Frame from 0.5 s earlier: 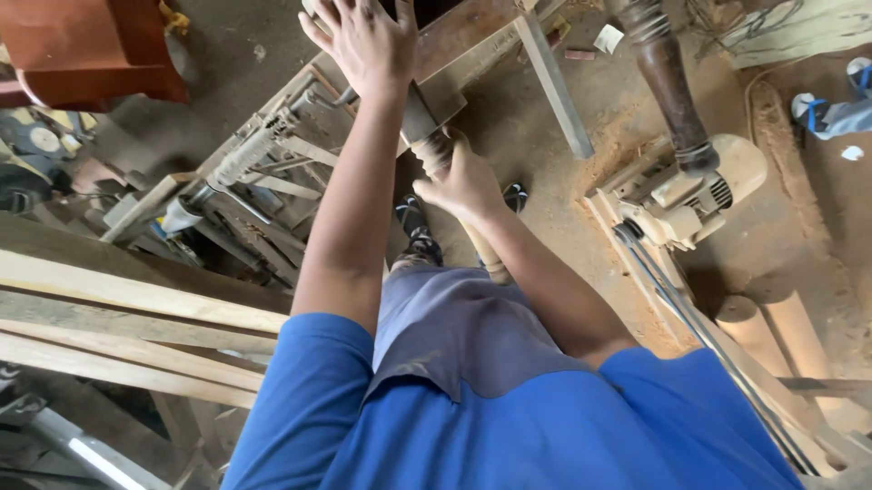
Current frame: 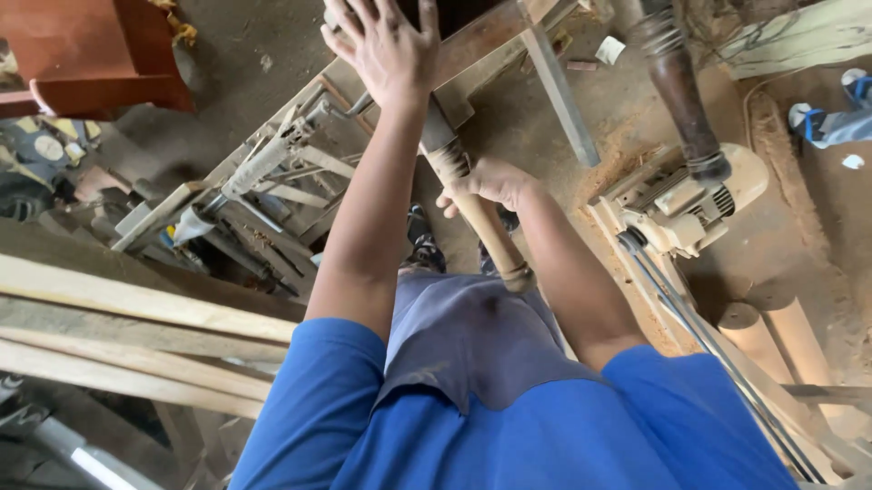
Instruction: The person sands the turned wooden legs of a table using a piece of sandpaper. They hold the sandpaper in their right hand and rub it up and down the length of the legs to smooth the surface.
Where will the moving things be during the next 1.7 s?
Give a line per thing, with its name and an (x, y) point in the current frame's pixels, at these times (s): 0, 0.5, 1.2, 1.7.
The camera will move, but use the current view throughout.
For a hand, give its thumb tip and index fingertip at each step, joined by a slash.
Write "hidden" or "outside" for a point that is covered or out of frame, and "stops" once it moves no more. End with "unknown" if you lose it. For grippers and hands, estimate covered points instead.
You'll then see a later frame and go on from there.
small brown piece of sandpaper: (462, 186) hidden hidden (566, 186)
left hand: outside outside outside (486, 144)/(413, 134)
right hand: (449, 188)/(444, 190) (448, 158)/(453, 122) (455, 166)/(466, 134) (560, 174)/(579, 168)

